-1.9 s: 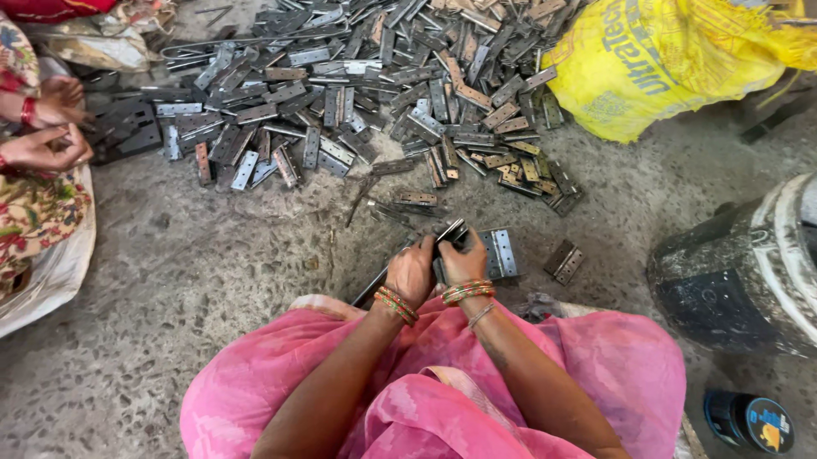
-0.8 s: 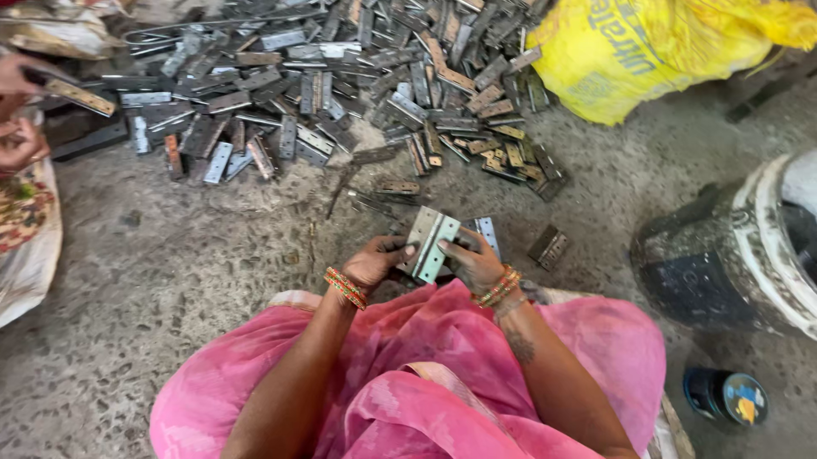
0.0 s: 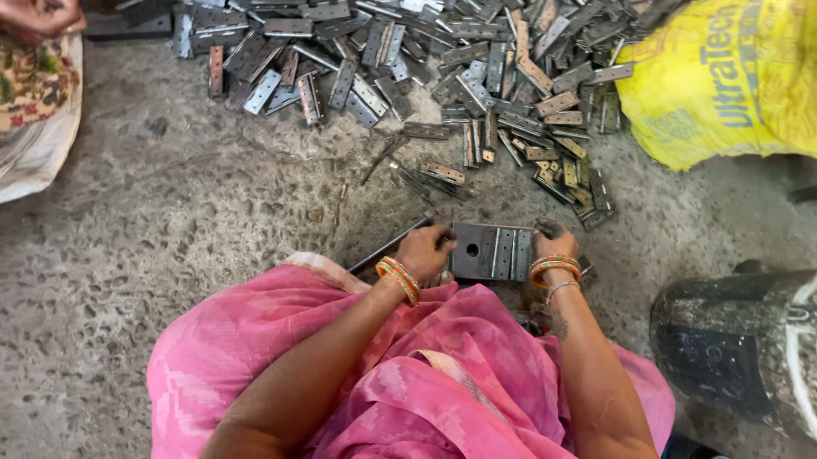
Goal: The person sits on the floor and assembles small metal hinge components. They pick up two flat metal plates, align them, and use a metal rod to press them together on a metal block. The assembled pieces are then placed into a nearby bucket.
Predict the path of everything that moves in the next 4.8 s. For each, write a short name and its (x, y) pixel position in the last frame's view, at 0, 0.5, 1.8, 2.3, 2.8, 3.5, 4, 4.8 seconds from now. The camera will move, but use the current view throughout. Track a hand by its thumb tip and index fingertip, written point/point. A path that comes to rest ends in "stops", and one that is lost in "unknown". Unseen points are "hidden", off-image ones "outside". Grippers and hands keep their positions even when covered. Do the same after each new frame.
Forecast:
tarnished steel hinge: (443, 173) (438, 173) (457, 207) (479, 211) (498, 218) (492, 218) (479, 256) (414, 243)
left hand: (456, 242)/(452, 235) (453, 217)/(451, 205) (461, 200)/(450, 196) (477, 204)/(469, 198) (487, 227)/(483, 219) (463, 236)/(469, 212) (461, 257)/(474, 252) (414, 244)/(416, 242)
right hand: (532, 223)/(537, 213) (442, 182)/(438, 158) (475, 170)/(470, 168) (508, 177)/(501, 174) (510, 195)/(509, 185) (492, 209)/(495, 187) (489, 237)/(480, 217) (602, 257)/(592, 255)

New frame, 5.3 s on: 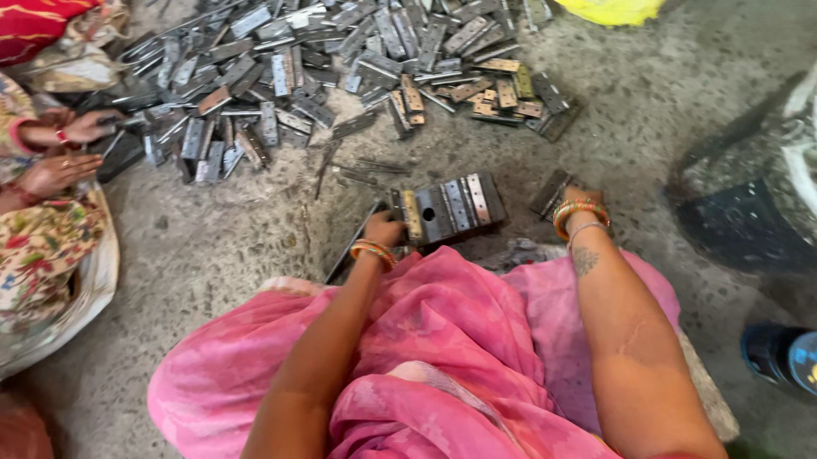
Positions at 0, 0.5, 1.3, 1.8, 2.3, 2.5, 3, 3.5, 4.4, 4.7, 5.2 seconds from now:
stack of assembled metal hinges: (475, 199) (475, 199) (462, 194) (468, 201) (475, 200) (489, 199) (500, 196) (480, 191) (465, 197) stops
tarnished steel hinge: (411, 214) (416, 207) (438, 209) hidden hidden hidden hidden hidden hidden hidden hidden
left hand: (408, 219)/(406, 214) (421, 213)/(415, 212) (447, 203)/(442, 200) (452, 218)/(440, 205) (465, 222)/(452, 206) (483, 217)/(470, 202) (499, 208)/(488, 189) (485, 200)/(457, 184) (458, 206)/(459, 183) (458, 207)/(458, 176) (453, 212)/(456, 175)
right hand: (564, 185)/(587, 189) (545, 198)/(586, 191) (462, 190)/(472, 172) (498, 168)/(509, 172) (502, 155)/(517, 192) (509, 157)/(508, 193) (494, 194)/(523, 194) (479, 192)/(488, 184) (465, 214)/(464, 191) stops

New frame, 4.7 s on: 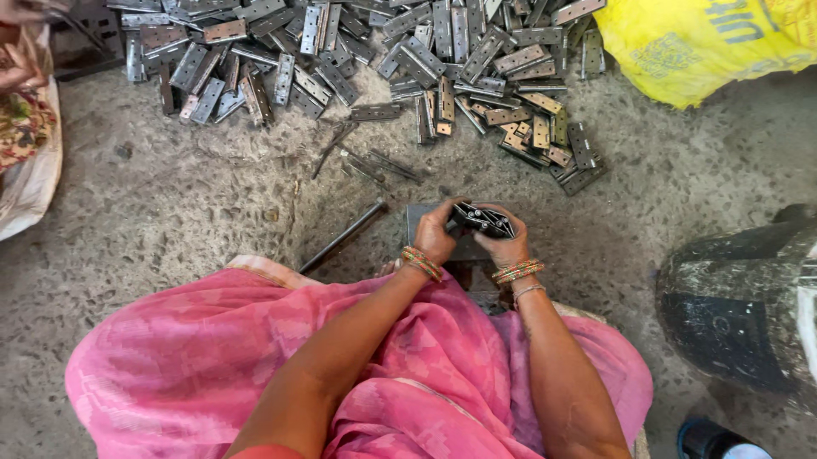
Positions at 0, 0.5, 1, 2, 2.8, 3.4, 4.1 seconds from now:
metal rod hammer: (343, 237) (343, 237) (343, 237) (374, 211) (494, 205) (506, 215) (465, 223)
left hand: (457, 230)/(468, 200) (450, 232)/(464, 197) (324, 235)/(330, 219) (362, 219)/(352, 211) (448, 242)/(448, 223) (457, 247)/(465, 222) (447, 238)/(449, 221)
right hand: (469, 236)/(475, 209) (463, 234)/(470, 212) (460, 217)/(472, 203) stops

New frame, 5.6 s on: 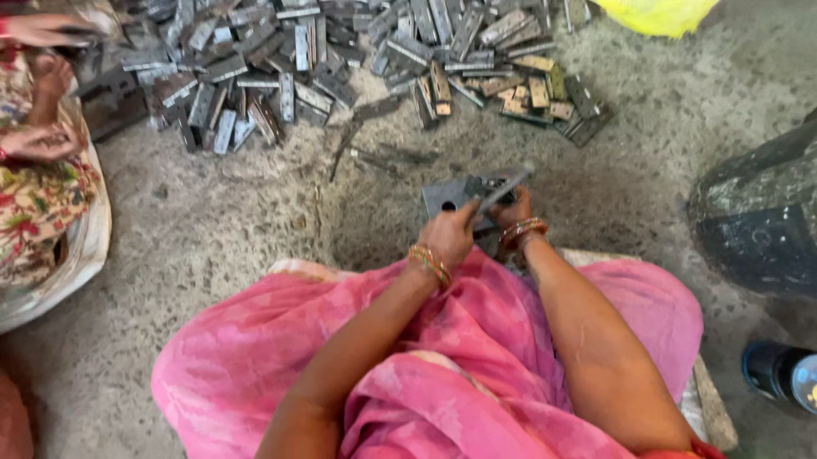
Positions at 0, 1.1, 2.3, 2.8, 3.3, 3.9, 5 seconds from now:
metal rod hammer: (497, 196) (496, 155) (497, 162) (463, 161) (484, 164) (366, 191) (397, 220)
stack of assembled metal hinges: (500, 193) (501, 189) (503, 191) (494, 189) (499, 193) (497, 186) (483, 197)
left hand: (476, 216)/(479, 194) (474, 196)/(474, 179) (472, 206)/(472, 183) (453, 203)/(451, 189) (465, 204)/(462, 192) (377, 200)/(379, 198) (486, 201)/(469, 192)

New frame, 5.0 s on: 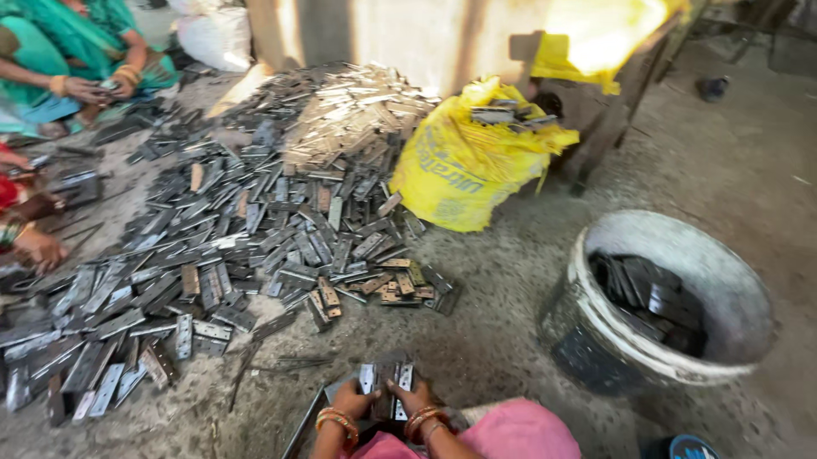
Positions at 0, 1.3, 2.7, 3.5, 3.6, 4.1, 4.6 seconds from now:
stack of assembled metal hinges: (386, 382) (651, 306) hidden hidden hidden hidden hidden
olive brass hinge plate: (412, 278) (412, 278) (412, 278) (412, 276) (412, 276) (408, 286) (366, 318)
left hand: (388, 386)/(373, 381) (422, 419)/(421, 396) (382, 396)/(380, 386) (419, 315)/(420, 285) (419, 316)/(426, 284) (405, 320)/(416, 302) (366, 352)/(368, 337)
right hand: (383, 376)/(390, 374) (663, 304)/(649, 297) (434, 330)/(435, 325) (454, 324)/(456, 318) (457, 323)/(459, 317) (484, 315)/(488, 309) (493, 316)/(500, 309)

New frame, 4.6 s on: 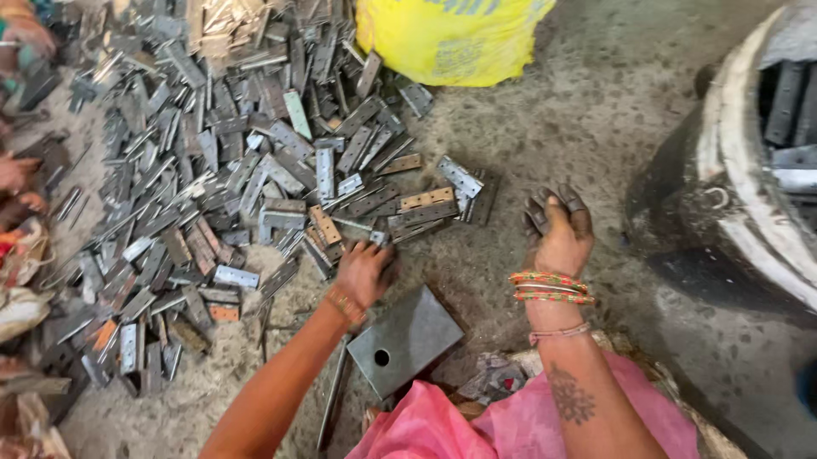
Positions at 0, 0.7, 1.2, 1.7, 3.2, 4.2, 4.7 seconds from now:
blue-grey hinge plate: (460, 176) (460, 176) (450, 169) (445, 182) (417, 223) (417, 223) (406, 243)
left hand: (397, 270)/(395, 251) (398, 260)/(409, 225) (463, 188)/(475, 167) (454, 203)/(455, 182) (404, 269)/(391, 241) (390, 245)/(388, 247) (406, 260)/(387, 242)
right hand: (554, 202)/(565, 188) (564, 200)/(576, 185) (555, 199)/(562, 184) (559, 198)/(566, 183) (535, 182)/(537, 171) (482, 222)/(485, 214) (476, 240)/(469, 231)

